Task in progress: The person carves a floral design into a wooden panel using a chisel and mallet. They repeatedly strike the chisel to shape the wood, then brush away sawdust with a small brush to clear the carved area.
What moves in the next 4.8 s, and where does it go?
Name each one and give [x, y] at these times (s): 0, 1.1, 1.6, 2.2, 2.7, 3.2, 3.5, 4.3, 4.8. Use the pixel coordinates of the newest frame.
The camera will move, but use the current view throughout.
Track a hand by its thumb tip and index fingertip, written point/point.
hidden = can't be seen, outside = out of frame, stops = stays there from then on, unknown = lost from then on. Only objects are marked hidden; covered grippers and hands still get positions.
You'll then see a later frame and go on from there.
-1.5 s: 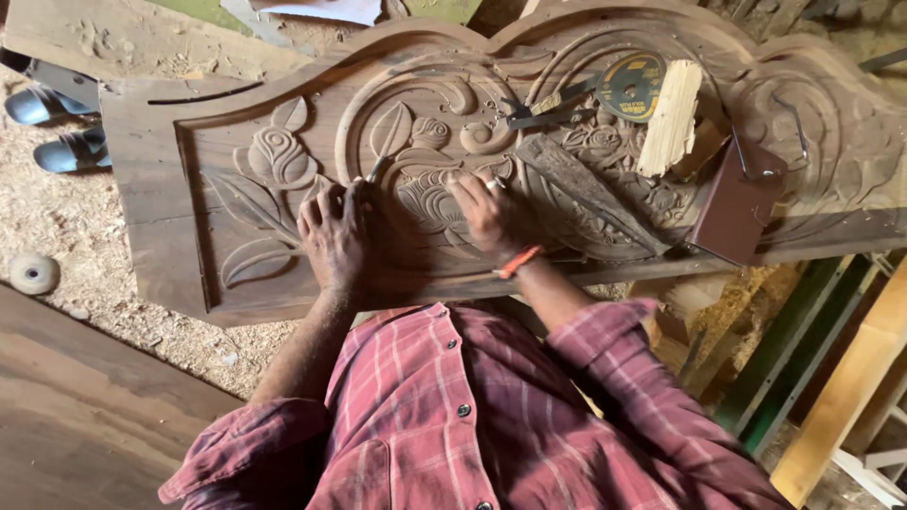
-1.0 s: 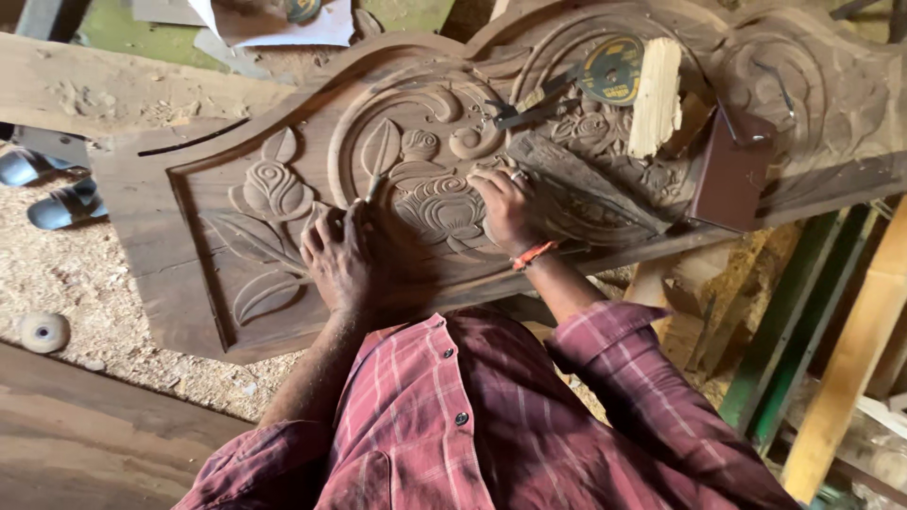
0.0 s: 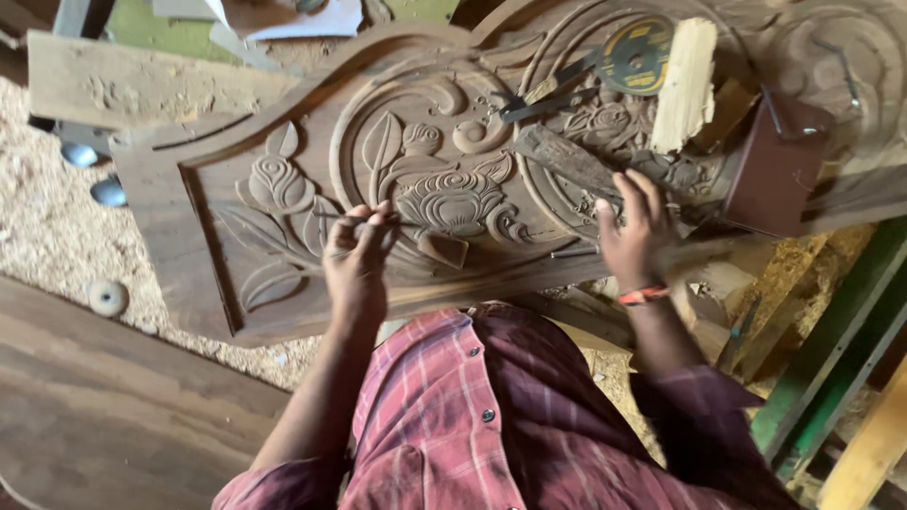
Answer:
dark wooden mallet: [588, 169] [363, 165] [313, 265] [315, 242] [318, 239] [338, 211] [367, 177] [453, 119] [583, 172]
thin metal chisel: [371, 220] [362, 237] hidden hidden hidden hidden hidden [370, 138] [364, 206]
left hand: [370, 218]/[359, 207] [370, 226]/[364, 212] [374, 214]/[363, 209] [365, 213]/[342, 203] [371, 210]/[358, 195] [374, 201]/[368, 189] [382, 181]/[384, 168] [403, 146]/[407, 133] [364, 223]/[355, 191]
right hand: [596, 197]/[609, 175] [431, 221]/[411, 122] [340, 205]/[294, 220] [340, 200]/[299, 198] [356, 189]/[315, 185] [387, 169]/[342, 159] [413, 164]/[373, 130] [488, 165]/[496, 96] [596, 208]/[616, 162]

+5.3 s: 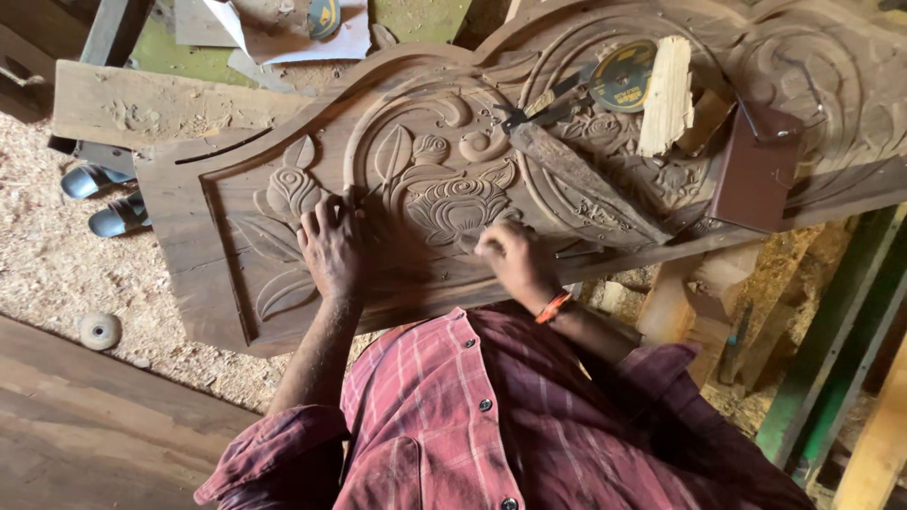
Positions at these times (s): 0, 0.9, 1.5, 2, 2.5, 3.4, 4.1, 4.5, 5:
right hand: [477, 244]/[481, 231] [474, 192]/[459, 182] [512, 175]/[507, 162] [502, 202]/[493, 179] [491, 200]/[478, 183] [485, 216]/[470, 202] [515, 210]/[508, 209] [514, 211]/[506, 209] [523, 190]/[515, 192]

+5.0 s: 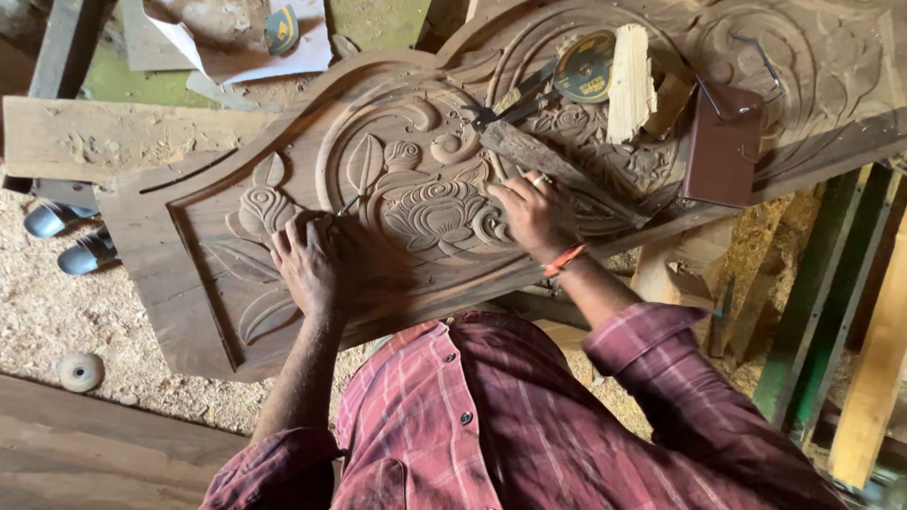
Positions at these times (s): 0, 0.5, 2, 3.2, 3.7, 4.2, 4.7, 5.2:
pale fibrous brush: [629, 84] [629, 84] [546, 218] [567, 247] [612, 228] [588, 185] [552, 188] [541, 203]
left hand: [329, 230]/[317, 222] [337, 226]/[325, 221] [536, 221]/[544, 222] [508, 243]/[500, 237] [564, 267]/[559, 252] [500, 255]/[489, 250] [464, 256]/[454, 236] [465, 256]/[456, 239]
right hand: [494, 194]/[486, 197] [561, 163]/[553, 162] [561, 206]/[561, 187] [625, 292]/[588, 219] [585, 242]/[579, 239] [563, 191]/[558, 181] [539, 192]/[533, 182] [531, 204]/[525, 196]

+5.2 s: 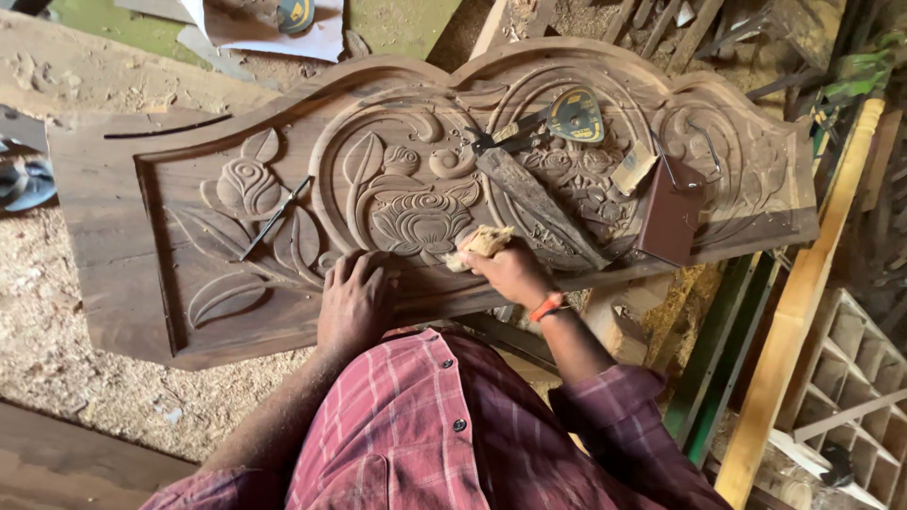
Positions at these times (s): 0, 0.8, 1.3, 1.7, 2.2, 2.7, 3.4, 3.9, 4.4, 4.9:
pale fibrous brush: [480, 246] [513, 227] [513, 201] [505, 206] [483, 183] [431, 204] [480, 236] [455, 184] [407, 195] [439, 215]
right hand: [470, 245]/[467, 237] [497, 241]/[497, 238] [489, 206]/[489, 198] [474, 208]/[478, 200] [458, 192]/[454, 184] [416, 204]/[415, 197] [470, 238]/[469, 229] [428, 206]/[429, 204] [395, 218]/[413, 213] [425, 242]/[431, 236]

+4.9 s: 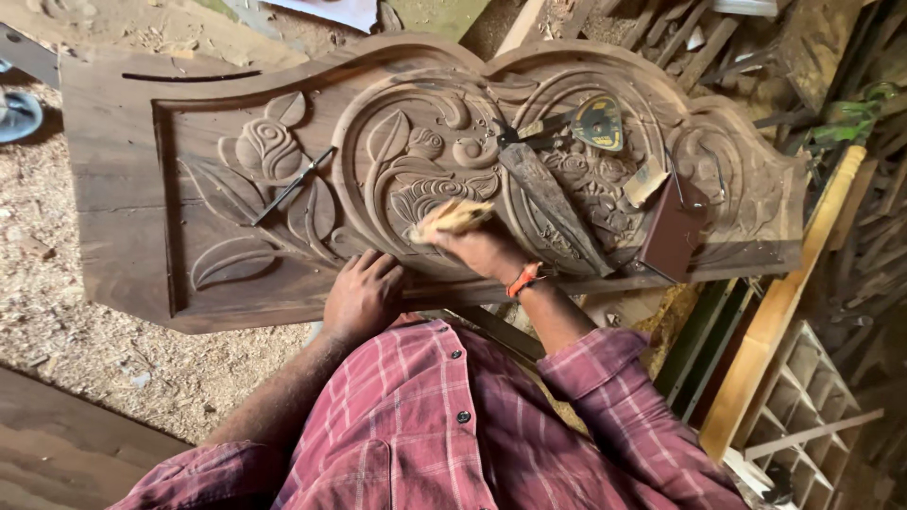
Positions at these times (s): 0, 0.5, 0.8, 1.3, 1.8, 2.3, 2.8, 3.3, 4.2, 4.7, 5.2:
pale fibrous brush: [453, 220] [471, 256] [503, 276] [559, 243] [428, 150] [431, 188] [520, 211] [549, 213] [577, 124] [511, 118] [469, 132]
left hand: [403, 292]/[399, 275] [416, 289]/[407, 255] [459, 294]/[460, 265] [482, 266]/[493, 276] [392, 242]/[386, 225] [392, 249]/[383, 233] [390, 240]/[380, 229] [391, 238]/[379, 226] [395, 236]/[388, 232] [386, 239]/[383, 235] [377, 234]/[375, 232]
right hand: [437, 244]/[442, 239] [479, 278]/[488, 274] [488, 288]/[470, 263] [488, 288]/[474, 267] [410, 174]/[413, 168] [432, 217]/[435, 212] [488, 241]/[475, 226] [519, 247]/[533, 241] [482, 127]/[493, 128] [435, 154]/[442, 150] [424, 164]/[424, 155]

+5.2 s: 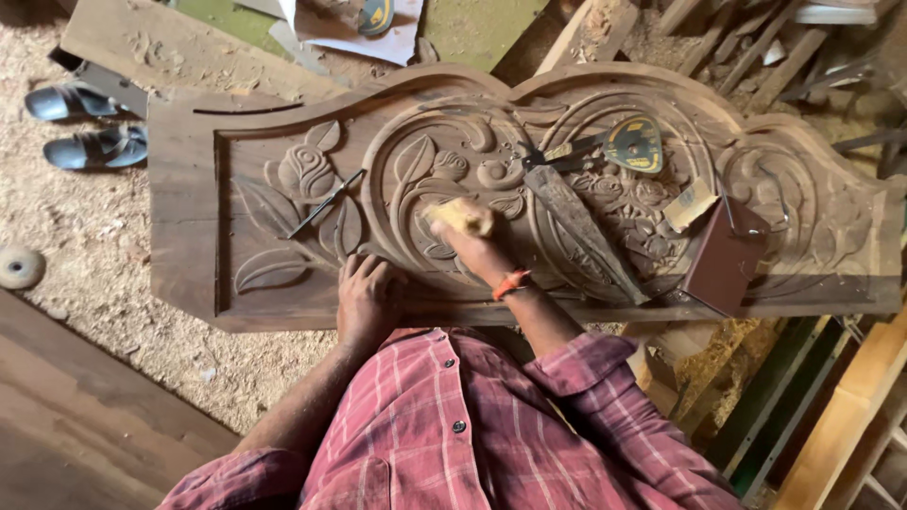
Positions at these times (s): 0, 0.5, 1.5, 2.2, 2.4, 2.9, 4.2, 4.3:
pale fibrous brush: [461, 217] [484, 218] [764, 188] stops
left hand: [400, 277]/[398, 276] [394, 275]/[393, 272] [416, 282]/[415, 277] [420, 275]/[421, 271] [421, 273]/[419, 269] [420, 269]/[419, 264] stops
right hand: [445, 211]/[445, 202] [449, 259]/[446, 245] [640, 257]/[641, 241] [534, 218]/[527, 200] [541, 225]/[532, 209] [534, 213]/[533, 197] [535, 231]/[532, 210] [535, 228]/[533, 207]

